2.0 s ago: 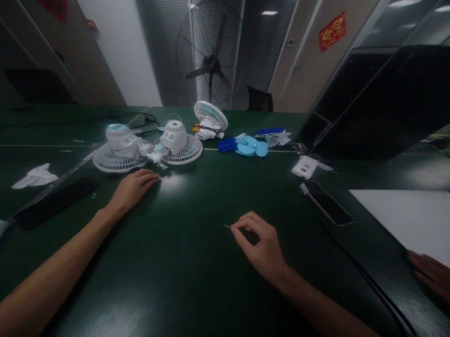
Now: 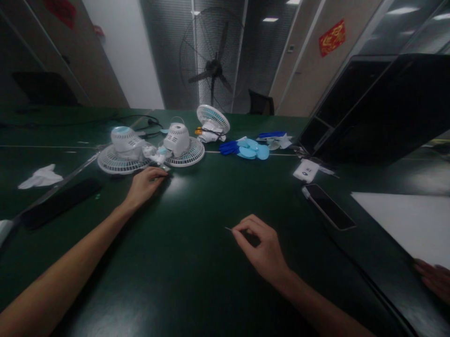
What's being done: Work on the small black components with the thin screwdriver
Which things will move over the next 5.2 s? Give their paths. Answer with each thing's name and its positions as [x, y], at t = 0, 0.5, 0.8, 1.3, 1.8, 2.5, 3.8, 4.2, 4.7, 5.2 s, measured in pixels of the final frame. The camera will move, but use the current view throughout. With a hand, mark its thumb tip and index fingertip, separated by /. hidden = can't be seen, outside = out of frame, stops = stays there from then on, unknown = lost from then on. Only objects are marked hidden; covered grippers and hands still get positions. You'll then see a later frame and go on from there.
thin black-handled screwdriver: [247, 237] [247, 237] [247, 237] [246, 237] [246, 237] [246, 237] [239, 241] [239, 240] [237, 244] [233, 244]
small black component: [168, 173] [168, 176] [166, 178] [166, 178] [168, 177] [170, 181] [212, 228] [211, 229] [212, 232] [212, 236]
left hand: [164, 179]/[168, 176] [166, 182]/[172, 179] [149, 180]/[157, 170] [155, 180]/[154, 178] [167, 177]/[165, 175] [171, 183]/[171, 180] [210, 236]/[222, 214] [210, 235]/[222, 213] [212, 238]/[225, 217] [212, 244]/[227, 219]
right hand: [237, 231]/[234, 235] [237, 231]/[234, 235] [237, 231]/[234, 235] [237, 232]/[234, 235] [236, 232]/[233, 235] [236, 232]/[233, 236] [233, 239]/[230, 242] [233, 237]/[230, 240] [231, 241]/[227, 242] [227, 243]/[222, 243]

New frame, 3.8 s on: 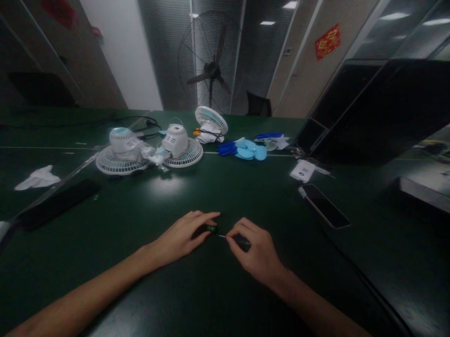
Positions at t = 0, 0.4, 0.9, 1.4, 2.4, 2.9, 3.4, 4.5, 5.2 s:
small black component: [211, 228] [210, 229] [211, 232] [211, 236] [153, 183] [153, 184] [154, 183] [179, 198] [211, 244]
left hand: [209, 236]/[221, 214] [209, 235]/[220, 213] [210, 238]/[223, 217] [211, 244]/[226, 219] [151, 187]/[153, 179] [144, 188]/[144, 185] [153, 184]/[150, 184] [179, 201]/[182, 200] [211, 252]/[218, 246]

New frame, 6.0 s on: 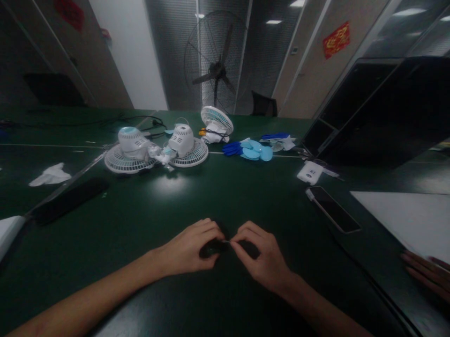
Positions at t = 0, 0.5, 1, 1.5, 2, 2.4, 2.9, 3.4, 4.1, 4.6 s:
small black component: [220, 244] [193, 202] [147, 178] [148, 181] [148, 181] [148, 181] [149, 179] [151, 181] [219, 238] [219, 241]
left hand: [214, 258]/[225, 247] [186, 206]/[195, 202] [145, 183]/[147, 177] [140, 188]/[139, 186] [144, 189]/[144, 186] [144, 181]/[142, 176] [148, 181]/[146, 178] [149, 181]/[147, 178] [214, 243]/[221, 235] [217, 247]/[225, 236]

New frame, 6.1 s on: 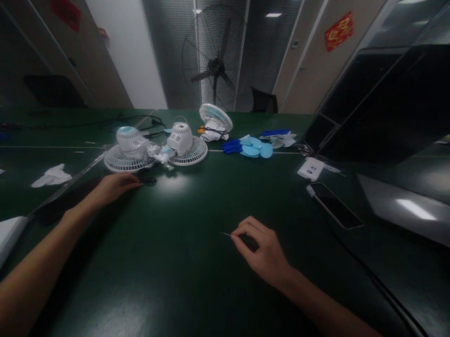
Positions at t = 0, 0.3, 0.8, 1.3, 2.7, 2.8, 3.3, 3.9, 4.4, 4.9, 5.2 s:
thin black-handled screwdriver: [244, 240] [244, 239] [244, 239] [242, 239] [232, 248] [232, 246] [246, 238] stops
small black component: [149, 181] [149, 181] [152, 181] [184, 199] [214, 241] [214, 240] [194, 206] [147, 178] stops
left hand: [142, 186]/[138, 184] [146, 180]/[143, 177] [151, 180]/[147, 179] [181, 202]/[183, 201] [217, 249]/[221, 243] [217, 250]/[221, 244] [189, 210]/[197, 206] [147, 184]/[143, 175] [143, 182]/[139, 181] [144, 177]/[143, 175] [150, 181]/[146, 177]
right hand: [237, 236]/[233, 240] [236, 236]/[233, 240] [236, 236]/[233, 240] [235, 238]/[233, 240] [226, 249]/[222, 248] [226, 246]/[223, 247] [238, 234]/[236, 236] [238, 235]/[236, 238] stops

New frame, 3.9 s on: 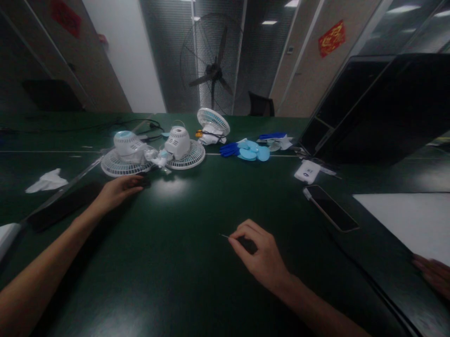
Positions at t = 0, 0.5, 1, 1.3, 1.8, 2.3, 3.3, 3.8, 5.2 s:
small black component: [144, 183] [143, 181] [144, 180] [146, 183] [155, 183] [157, 184] [157, 184] [159, 185] [216, 243]
left hand: [144, 189]/[140, 179] [140, 186]/[136, 185] [141, 182]/[140, 179] [148, 185]/[144, 181] [150, 190]/[147, 187] [154, 185]/[152, 182] [156, 186]/[157, 183] [158, 190]/[159, 185] [212, 252]/[222, 240]
right hand: [235, 239]/[232, 243] [233, 239]/[232, 243] [233, 239]/[232, 244] [233, 240]/[232, 244] [234, 240]/[232, 244] [232, 240]/[231, 244] [232, 240]/[231, 244] [232, 241]/[230, 244] [230, 247]/[227, 251]

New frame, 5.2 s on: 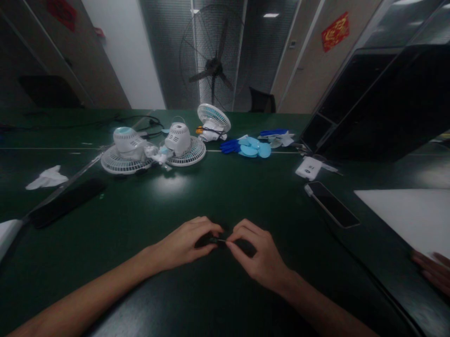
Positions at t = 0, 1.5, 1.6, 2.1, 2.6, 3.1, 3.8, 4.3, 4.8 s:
small black component: [217, 240] [148, 180] [146, 181] [146, 181] [146, 181] [148, 179] [148, 181] [150, 182] [212, 234]
left hand: [214, 249]/[223, 236] [147, 185]/[148, 179] [144, 185]/[144, 177] [138, 186]/[136, 182] unknown
right hand: [231, 243]/[229, 247] [236, 235]/[234, 238] [235, 235]/[233, 238] [235, 234]/[234, 239] [235, 234]/[234, 239] [235, 235]/[234, 239] [234, 235]/[233, 240] [235, 235]/[234, 240] [233, 239]/[232, 243]

